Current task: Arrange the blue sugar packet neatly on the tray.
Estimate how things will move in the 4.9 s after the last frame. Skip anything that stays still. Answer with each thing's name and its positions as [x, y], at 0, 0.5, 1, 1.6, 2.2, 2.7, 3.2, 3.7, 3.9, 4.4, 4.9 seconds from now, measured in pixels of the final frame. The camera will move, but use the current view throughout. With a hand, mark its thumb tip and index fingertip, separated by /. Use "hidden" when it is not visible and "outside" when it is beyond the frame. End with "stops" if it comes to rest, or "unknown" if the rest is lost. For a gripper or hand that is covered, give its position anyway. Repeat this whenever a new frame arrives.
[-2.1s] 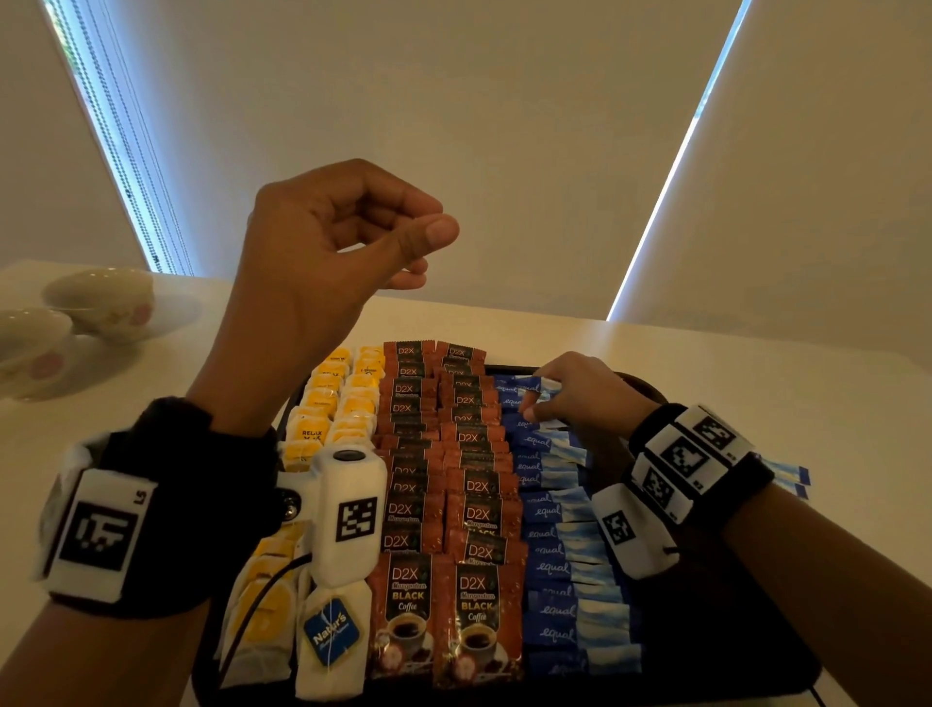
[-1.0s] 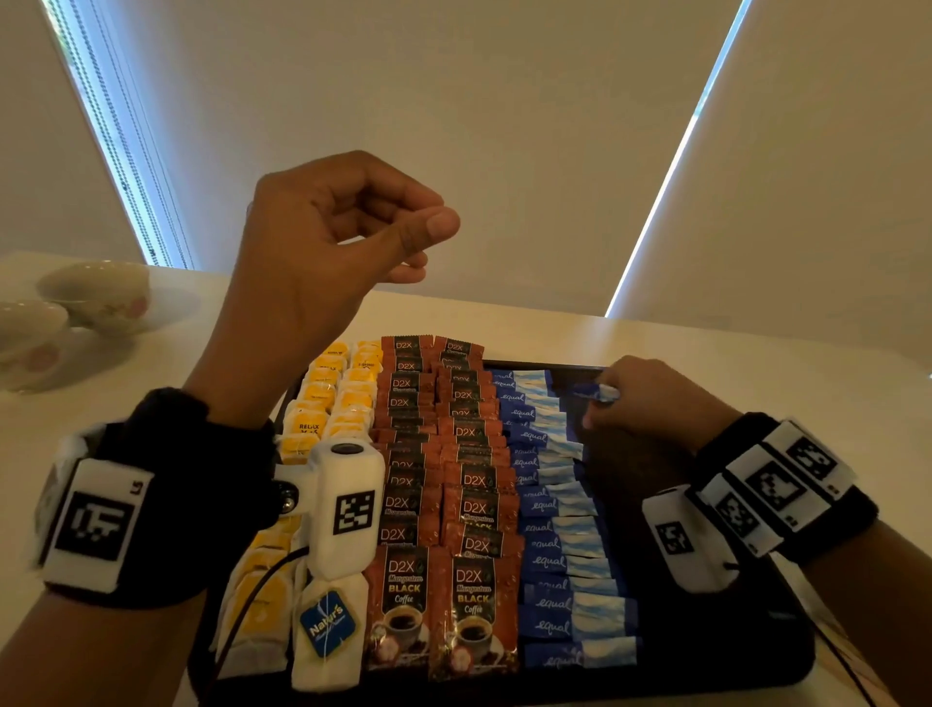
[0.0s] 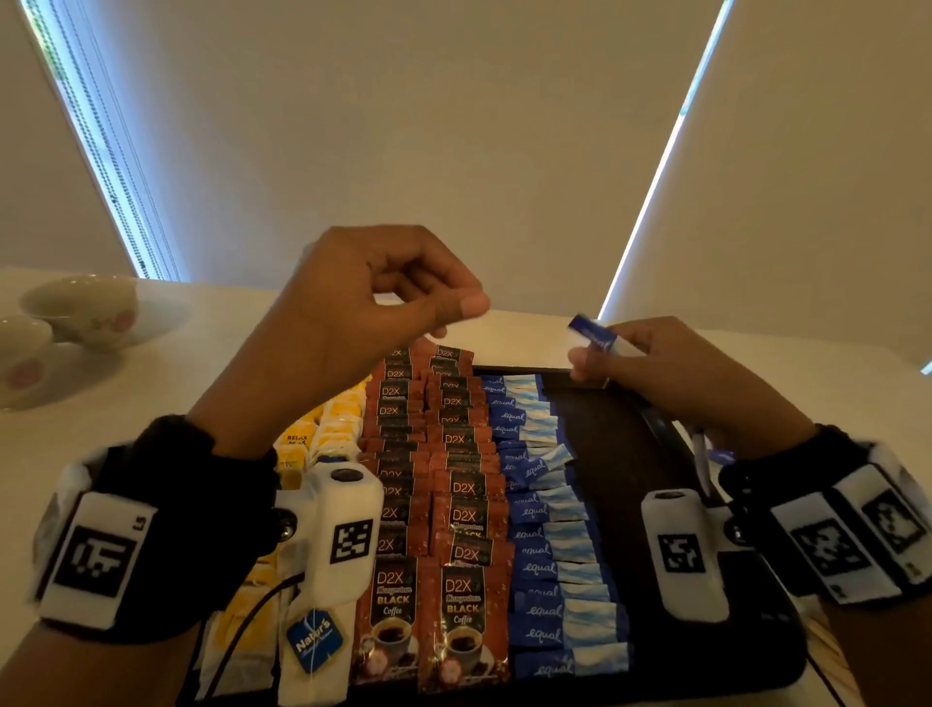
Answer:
blue sugar packet: [601, 337] [558, 305] [583, 343] [692, 266] [545, 280] [724, 260] [694, 272] [654, 277] [649, 280] [676, 286] [656, 419]
pair of blue sugar packets: [687, 449] [643, 501] [528, 332] [570, 430] [567, 360] [532, 309] [514, 288] [493, 277] [487, 277] [524, 296] [562, 483]
left hand: [488, 295]/[482, 286] [611, 430]/[604, 383] [516, 314]/[491, 294] [576, 443]/[565, 420] [519, 337]/[514, 320] [485, 301]/[459, 300] [464, 275]/[451, 277] [443, 251]/[428, 245] [438, 249]/[425, 245] [478, 279]/[460, 231] [426, 212]/[394, 163]
right hand: [567, 344]/[573, 372] [564, 295]/[573, 391] [598, 285]/[581, 379] [769, 236]/[661, 307] [546, 288]/[471, 315] [611, 261]/[645, 294] [587, 281]/[648, 304] [550, 295]/[615, 322] [536, 306]/[605, 329] [576, 312]/[635, 315] [607, 480]/[632, 455]

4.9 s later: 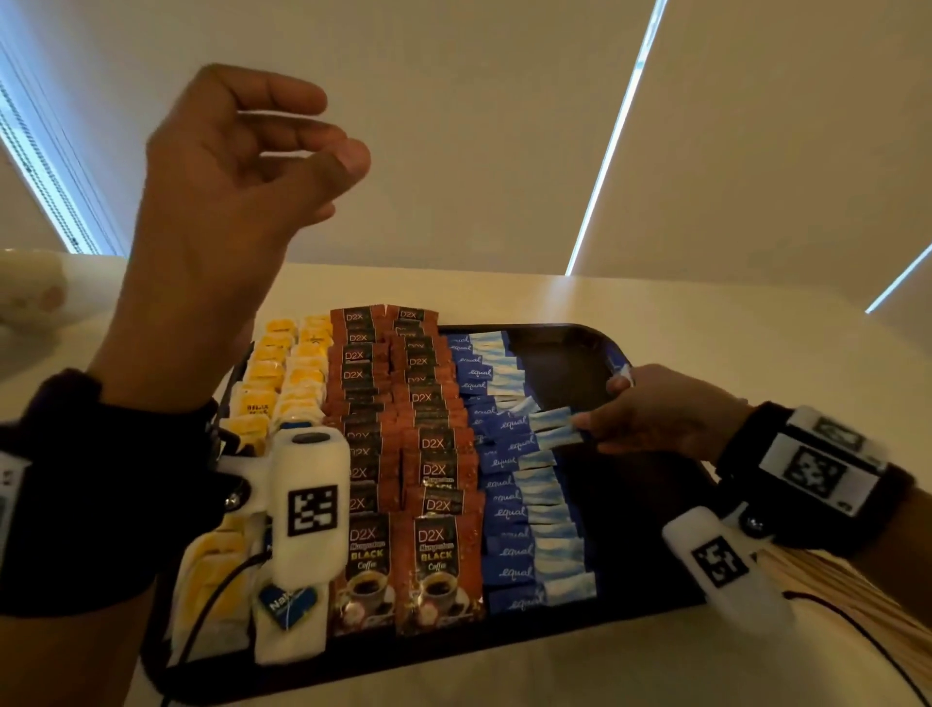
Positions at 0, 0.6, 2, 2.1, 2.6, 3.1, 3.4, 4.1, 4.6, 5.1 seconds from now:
blue sugar packet: [619, 364] [584, 358] [491, 316] [501, 332] [524, 352] [504, 331] [543, 428] [525, 440] hidden hidden
pair of blue sugar packets: [532, 433] [510, 429] [500, 418] [500, 418] hidden hidden hidden hidden hidden hidden
blue sugar packet: [730, 392] [730, 392] [730, 392] [730, 392] [730, 392] [730, 392] [730, 392] [730, 392] [730, 392] [775, 320]
left hand: [364, 144]/[326, 91] [376, 149]/[346, 111] [484, 285]/[475, 254] [512, 318]/[503, 284] [497, 354]/[493, 333] [447, 297]/[457, 325] [439, 276]/[449, 292] [460, 283]/[444, 288] [447, 265]/[447, 272] [463, 276]/[459, 285]
right hand: [575, 427]/[598, 401] [550, 419]/[570, 398] [480, 352]/[513, 348] [466, 356]/[491, 338] [491, 350]/[497, 357] [536, 348]/[535, 377] [569, 406]/[575, 421] [613, 425]/[612, 407] [700, 413]/[705, 379] [739, 322]/[735, 332]

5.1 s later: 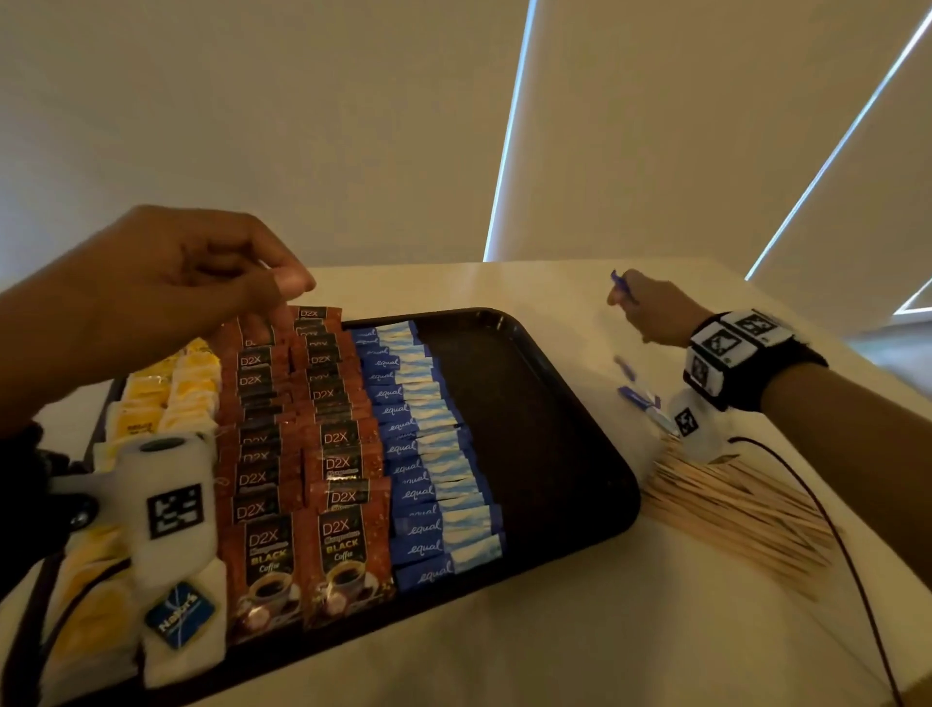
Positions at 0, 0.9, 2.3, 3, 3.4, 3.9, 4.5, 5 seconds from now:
blue sugar packet: [622, 284] [560, 315] [312, 129] [327, 247] [342, 167] [332, 189] [343, 204] [321, 227]
pair of blue sugar packets: [644, 405] [623, 359] [316, 238] [263, 232] [242, 201] [313, 280] [270, 245] [256, 245]
left hand: [291, 263]/[321, 275] [263, 261]/[288, 269] [244, 225]/[263, 254] [232, 209]/[267, 218] [208, 177]/[230, 182] [281, 238]/[264, 201] [289, 229]/[304, 245] [263, 227]/[276, 229]
right hand: [620, 292]/[619, 301] [584, 322]/[612, 347] [384, 212]/[375, 229] [331, 241]/[260, 199] [335, 215]/[311, 232] [354, 247]/[352, 255] [315, 233]/[315, 223] [314, 266]/[308, 288]

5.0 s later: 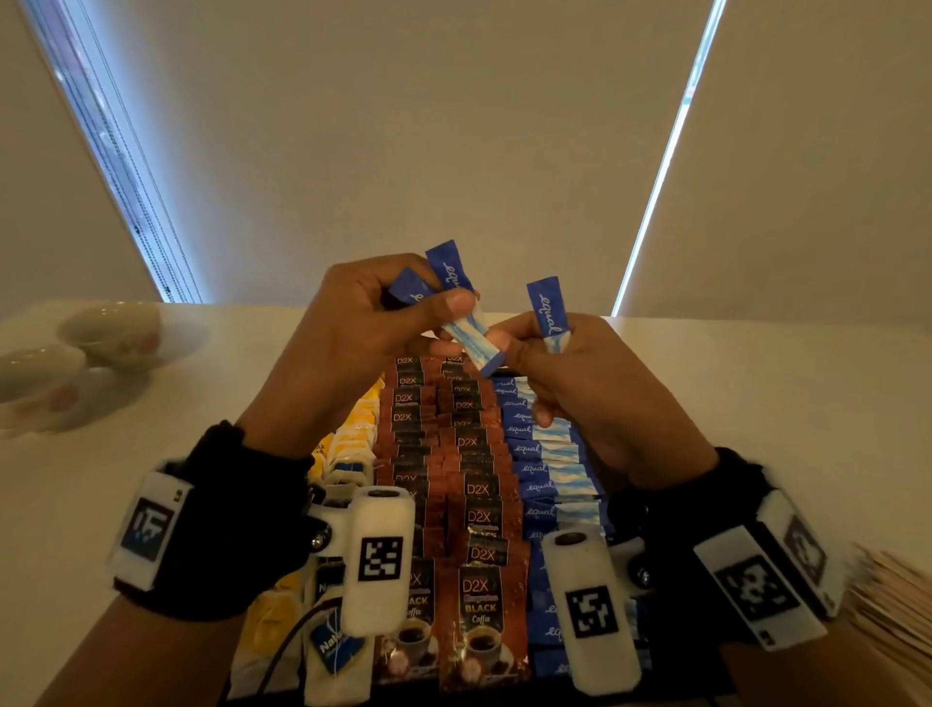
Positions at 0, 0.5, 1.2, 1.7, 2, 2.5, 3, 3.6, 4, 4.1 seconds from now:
blue sugar packet: [549, 313] [584, 297] [587, 302] [559, 309] [587, 297] [694, 386] [663, 478] [670, 454] [554, 437] [543, 435]
pair of blue sugar packets: [453, 309] [457, 316] [464, 304] [465, 310] [481, 317] [587, 435] [578, 538] [578, 598] stops
left hand: [462, 294]/[468, 294] [462, 300]/[455, 299] [475, 294]/[468, 292] [470, 291]/[460, 291] [471, 291]/[473, 294] [449, 265]/[458, 258] [451, 264]/[453, 254] [463, 278]/[466, 282] [576, 433]/[579, 418] [551, 429]/[555, 420]
right hand: [492, 327]/[486, 348] [515, 308]/[504, 307] [516, 304]/[515, 315] [513, 299]/[514, 315] [528, 297]/[540, 321] [632, 416]/[644, 434] [608, 520]/[614, 537] [601, 486]/[605, 485] [503, 491]/[503, 493] [505, 473]/[496, 479]

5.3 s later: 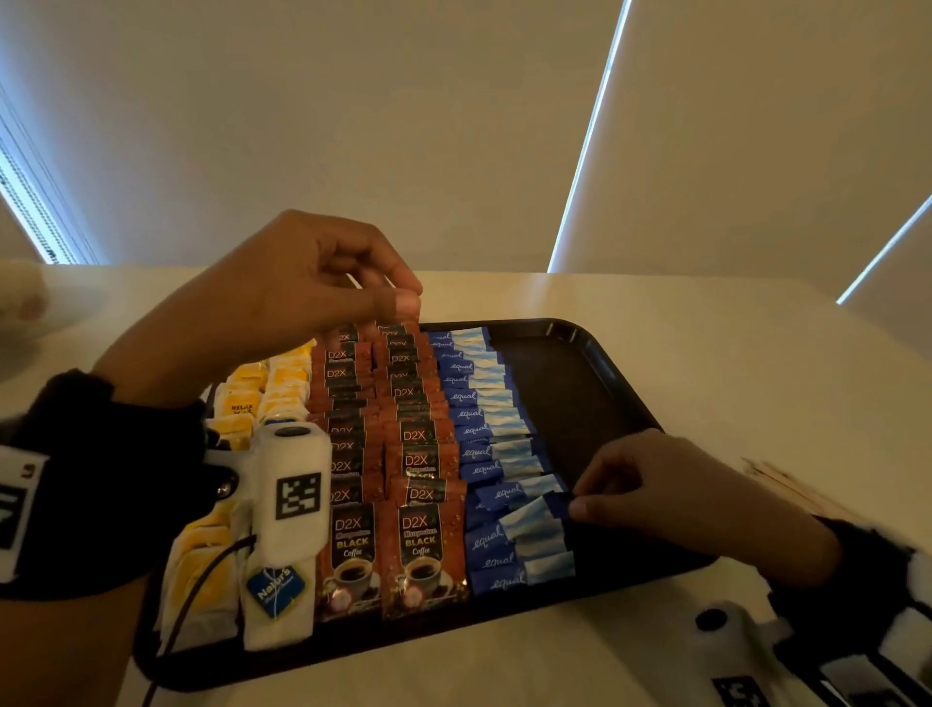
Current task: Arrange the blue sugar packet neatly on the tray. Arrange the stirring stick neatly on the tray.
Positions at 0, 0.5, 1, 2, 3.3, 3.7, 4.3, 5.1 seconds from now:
bundle of wooden stirring sticks: [801, 490] [801, 490] [913, 537] [807, 365] [496, 237] [391, 228] [391, 282] [380, 264]
left hand: [419, 300]/[428, 290] [400, 268]/[407, 263] [366, 254]/[353, 268] [388, 249]/[393, 257] [361, 175]/[431, 310] [252, 42]/[322, 70] [393, 180]/[420, 130] [312, 173]/[326, 259]
right hand: [559, 503]/[563, 493] [892, 564]/[830, 475] [810, 522]/[835, 504] [762, 382]/[793, 384] [412, 183]/[413, 274] [370, 257]/[408, 304] [348, 249]/[382, 300] [353, 297]/[401, 278]

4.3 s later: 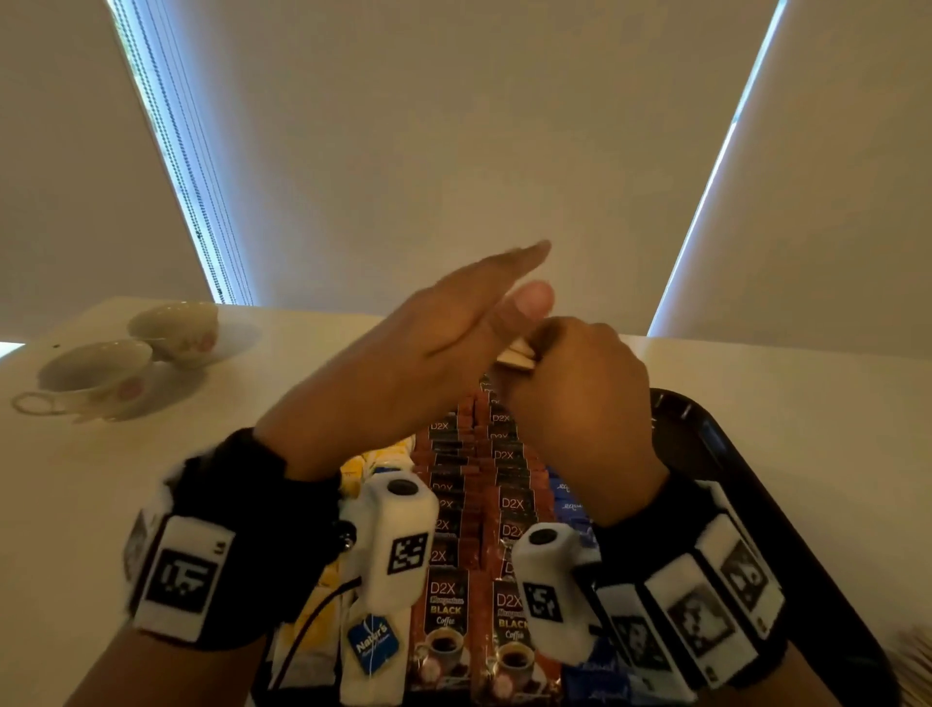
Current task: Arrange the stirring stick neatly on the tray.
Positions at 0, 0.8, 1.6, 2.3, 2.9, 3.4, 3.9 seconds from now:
bundle of wooden stirring sticks: [515, 356] [508, 338] [519, 375] [667, 409] [690, 472] [712, 522] [712, 524]
left hand: [543, 277]/[561, 221] [461, 260]/[460, 332] [477, 290]/[456, 358] [507, 303]/[523, 290] [485, 256]/[504, 280] [483, 268]/[493, 290] [474, 278]/[490, 296]
right hand: [478, 322]/[503, 371] [482, 371]/[523, 350] [521, 347]/[537, 407] [644, 417]/[673, 453] [689, 490]/[709, 491] [678, 515]/[715, 490] [670, 502]/[724, 506]

